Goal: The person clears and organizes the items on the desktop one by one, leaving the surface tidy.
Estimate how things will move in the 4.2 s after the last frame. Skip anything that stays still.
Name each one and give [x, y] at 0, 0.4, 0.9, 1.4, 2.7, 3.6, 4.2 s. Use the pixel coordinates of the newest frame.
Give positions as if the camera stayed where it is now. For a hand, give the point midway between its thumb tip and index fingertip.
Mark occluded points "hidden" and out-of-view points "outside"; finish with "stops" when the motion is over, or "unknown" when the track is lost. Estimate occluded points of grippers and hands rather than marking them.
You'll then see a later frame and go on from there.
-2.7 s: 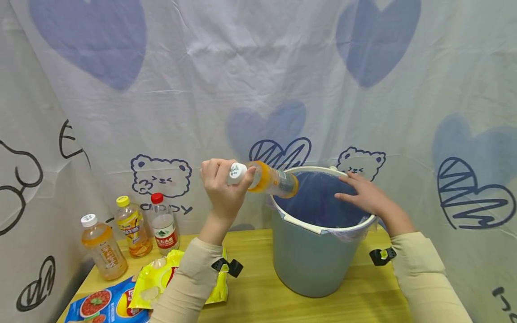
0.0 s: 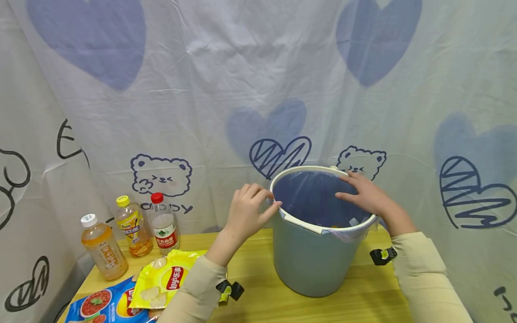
left hand: [273, 200] [264, 204] [244, 214] [219, 218] [163, 213] [164, 210] [166, 210]

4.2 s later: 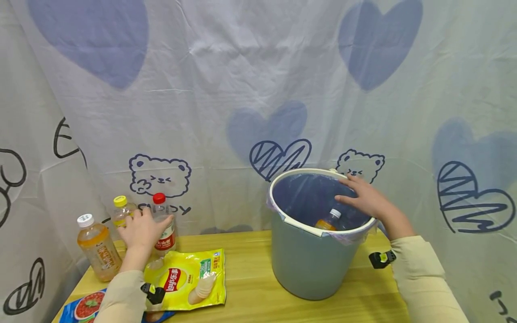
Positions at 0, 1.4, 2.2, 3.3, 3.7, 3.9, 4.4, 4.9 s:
clear water bottle with red cap: [165, 226] [192, 210] [212, 200] [232, 187] [246, 178] [253, 180] [270, 189] [284, 197]
left hand: [164, 210] [191, 200] [211, 193] [231, 184] [240, 182] [245, 185] [258, 196] [270, 200]

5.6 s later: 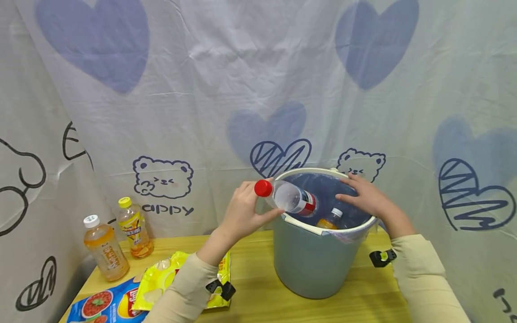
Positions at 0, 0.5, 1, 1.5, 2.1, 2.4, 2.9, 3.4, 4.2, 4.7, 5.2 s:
clear water bottle with red cap: [291, 198] [323, 222] hidden hidden hidden hidden hidden hidden hidden hidden hidden
left hand: [275, 196] [272, 200] [266, 207] [256, 218] [231, 227] [215, 229] [185, 233] [152, 236] [112, 244] [102, 246] [104, 240]

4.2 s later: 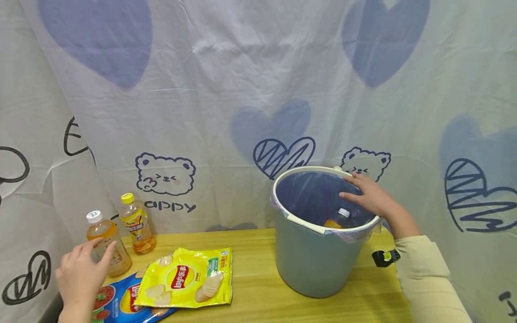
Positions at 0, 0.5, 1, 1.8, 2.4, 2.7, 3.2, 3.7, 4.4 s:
orange tea bottle with white cap: [108, 245] [108, 245] [108, 245] [114, 245] [122, 246] [129, 243] [147, 238] [160, 233] [192, 224]
left hand: [113, 239] [104, 240] [107, 234] [109, 231] [121, 234] [128, 232] [144, 228] [158, 221] [188, 214]

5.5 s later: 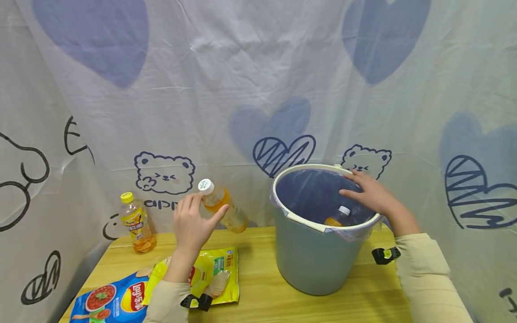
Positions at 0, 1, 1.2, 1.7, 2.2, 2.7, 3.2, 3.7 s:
orange tea bottle with white cap: [222, 206] [231, 182] [236, 178] [252, 177] [276, 192] [285, 194] [289, 193] [297, 196]
left hand: [218, 200] [223, 181] [226, 178] [243, 179] [267, 195] [274, 196] [280, 196] [284, 197]

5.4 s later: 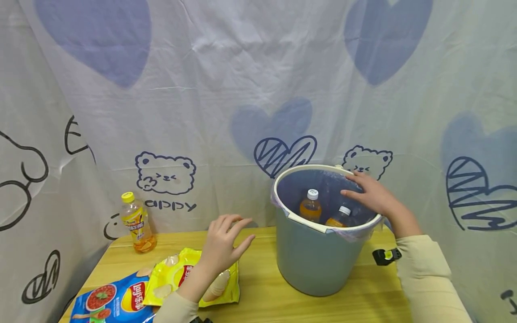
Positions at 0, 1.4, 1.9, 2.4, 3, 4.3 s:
left hand: [252, 225] [173, 227] [154, 225] [140, 222] [131, 215] [137, 207]

